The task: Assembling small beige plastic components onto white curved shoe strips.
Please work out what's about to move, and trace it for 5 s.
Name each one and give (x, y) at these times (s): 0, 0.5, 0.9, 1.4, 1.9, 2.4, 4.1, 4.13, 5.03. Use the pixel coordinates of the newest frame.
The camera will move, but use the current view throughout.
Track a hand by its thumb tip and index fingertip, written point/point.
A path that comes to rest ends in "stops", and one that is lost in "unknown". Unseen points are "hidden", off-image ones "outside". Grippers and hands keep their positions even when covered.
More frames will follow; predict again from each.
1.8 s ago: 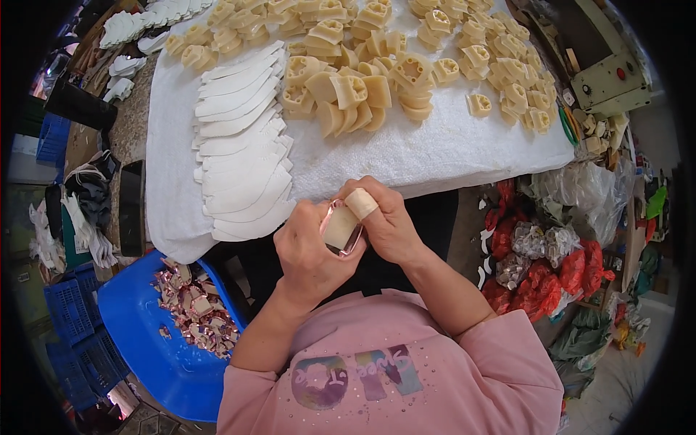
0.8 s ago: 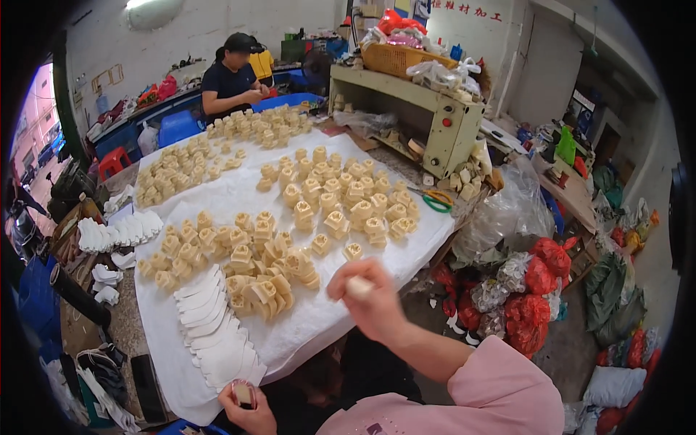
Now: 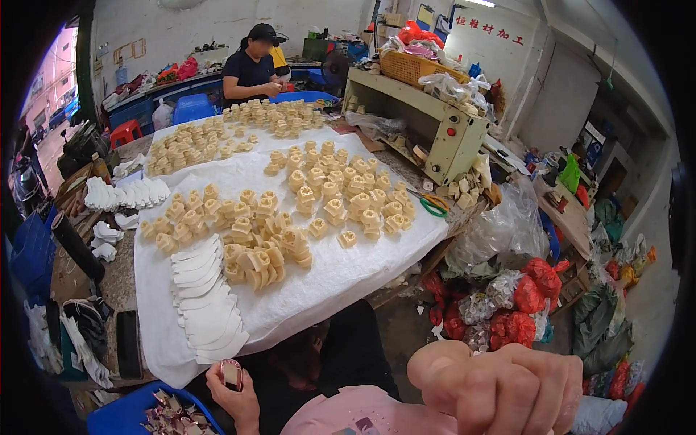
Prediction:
heel block wrapped in metallic pink: (231, 374) (230, 379) (229, 383) (232, 379) (232, 378) (169, 432) outside stops
white curved strip with metallic pink face: hidden hidden hidden hidden hidden hidden (215, 331) (215, 331) (231, 301)
right hand: outside outside outside outside outside (278, 339)/(259, 308) (215, 331)/(203, 330) (215, 330)/(203, 330) (243, 293)/(238, 281)

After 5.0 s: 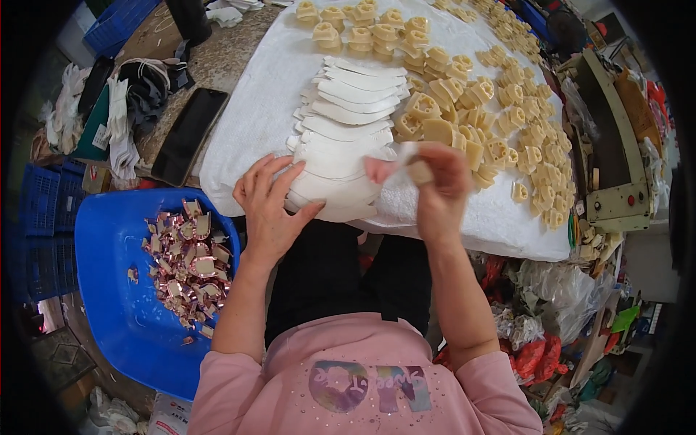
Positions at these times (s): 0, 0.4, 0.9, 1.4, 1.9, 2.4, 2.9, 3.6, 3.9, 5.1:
white curved strip with metallic pink face: (391, 164) (438, 217) (393, 221) (389, 221) (411, 220) (389, 212) (392, 213) (401, 231) (398, 231) (411, 232)
beige plastic heel block: hidden hidden hidden hidden (483, 195) (491, 203) (465, 241) (429, 252) (426, 248) (414, 241)
nested pair of beige heel blocks: hidden (486, 168) (486, 168) (491, 161) (498, 179) stops
left hand: (318, 205)/(301, 165) (345, 222)/(347, 169) (394, 219)/(402, 219) (392, 219)/(398, 222) (409, 218)/(418, 218) (384, 212)/(396, 195) (383, 210)/(399, 203) (400, 237)/(415, 225) (401, 238)/(410, 223) (400, 241)/(406, 221)
right hand: (414, 167)/(424, 151) (446, 223)/(458, 214) (477, 182)/(494, 174) (472, 201)/(477, 188) (482, 207)/(480, 186) (495, 220)/(504, 199) (463, 245)/(482, 226) (428, 248)/(447, 243) (427, 240)/(449, 235) (421, 249)/(426, 247)

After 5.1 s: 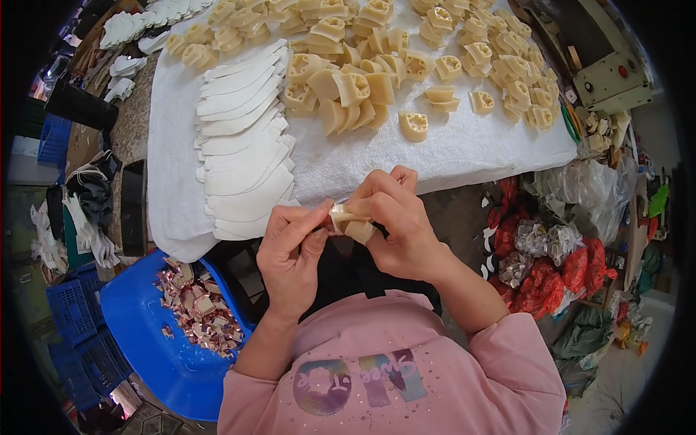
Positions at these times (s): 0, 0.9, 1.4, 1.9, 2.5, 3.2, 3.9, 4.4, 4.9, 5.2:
white curved strip with metallic pink face: (338, 211) (335, 220) (368, 225) (364, 222) (360, 220) (350, 255) (365, 229) (383, 251) (379, 292) (372, 272)
beige plastic heel block: (345, 221) (335, 220) (360, 245) (362, 230) (358, 225) (348, 254) (369, 242) (377, 245) (388, 281) (383, 277)
left hand: (325, 229)/(324, 203) (334, 232)/(334, 226) (357, 254)/(353, 255) (347, 241)/(358, 238) (345, 236)/(351, 233) (351, 256)/(340, 262) (360, 233)/(350, 232) (372, 254)/(366, 250) (375, 276)/(391, 221) (370, 273)/(376, 220)
right hand: (364, 223)/(359, 223) (355, 239)/(355, 230) (398, 225)/(379, 211) (384, 223)/(363, 219) (381, 214)/(362, 219) (353, 249)/(339, 230) (375, 231)/(370, 218) (398, 254)/(382, 226) (389, 288)/(386, 263) (386, 282)/(384, 257)

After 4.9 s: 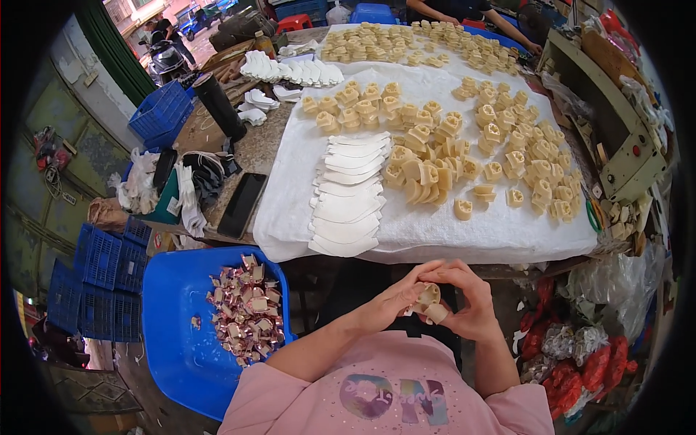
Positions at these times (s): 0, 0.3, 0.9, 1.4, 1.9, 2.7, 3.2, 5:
white curved strip with metallic pink face: (420, 303) (419, 286) (426, 295) (407, 264) (403, 263) (406, 284) (409, 281) (221, 294)
beige plastic heel block: (427, 297) (425, 292) (428, 295) (409, 267) (409, 264) (409, 276) (414, 272) (221, 294)
left hand: (421, 285)/(437, 263) (418, 283)/(428, 257) (425, 287)/(428, 261) (400, 260)/(410, 245) (399, 270)/(401, 231) (411, 289)/(415, 258) (427, 279)/(408, 260) (223, 290)/(213, 283)
right hand: (427, 305)/(430, 275) (426, 296)/(430, 272) (425, 290)/(415, 284) (419, 271)/(406, 252) (420, 263)/(422, 249) (419, 264)/(422, 261) (428, 253)/(417, 255) (381, 226)/(374, 212)

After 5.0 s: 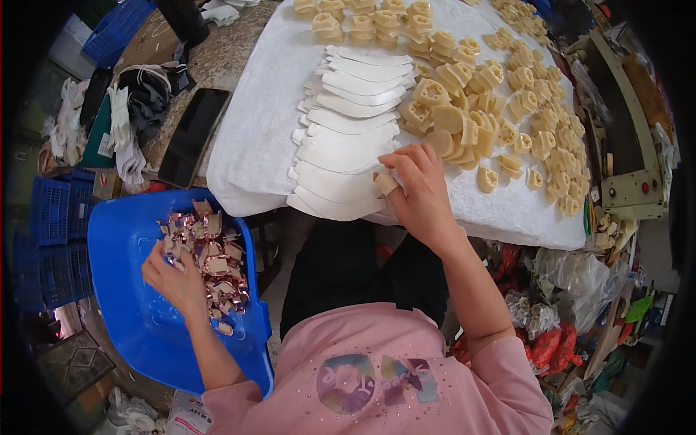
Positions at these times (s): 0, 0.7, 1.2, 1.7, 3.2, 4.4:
white curved strip with metallic pink face: hidden (341, 158) (341, 158) (339, 148) (386, 155) (402, 197)
beige plastic heel block: (487, 178) (487, 178) (487, 178) (487, 178) (487, 178) (492, 194)
right hand: (389, 181)/(384, 162) (322, 156)/(316, 148) (324, 151)/(317, 148) (362, 150)/(340, 140) (413, 156)/(412, 145) (481, 207)/(496, 190)

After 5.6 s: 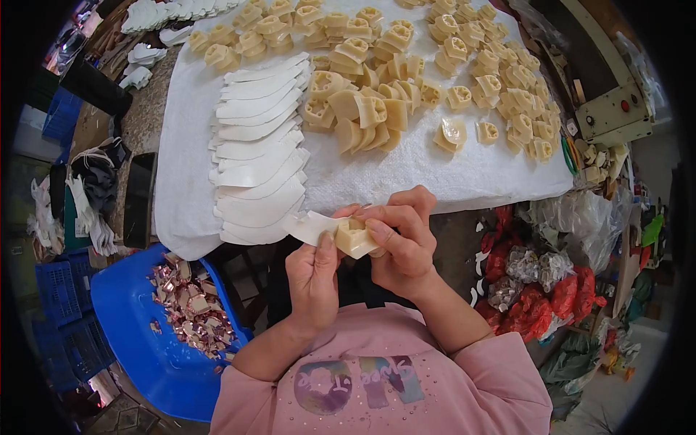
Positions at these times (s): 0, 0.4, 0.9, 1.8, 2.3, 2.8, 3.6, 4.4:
white curved strip with metallic pink face: (322, 226) (333, 221) (344, 220) (348, 244) (333, 238) (375, 233) (350, 238) (353, 232)
beige plastic heel block: (356, 237) (349, 228) (349, 222) (348, 248) (340, 235) (359, 252) (340, 244) (349, 236)
left hand: (323, 233)/(350, 211) (312, 229)/(321, 214) (336, 235)/(339, 220) (351, 234)/(337, 244) (334, 241)/(326, 248) (351, 261)/(352, 263) (337, 251)/(328, 254) (355, 239)/(336, 235)
right hand: (361, 236)/(366, 224) (364, 237)/(364, 231) (366, 240)/(367, 239) (359, 259)/(363, 252) (351, 271)/(351, 249) (397, 236)/(382, 225) (371, 241)/(355, 228) (368, 241)/(364, 223)

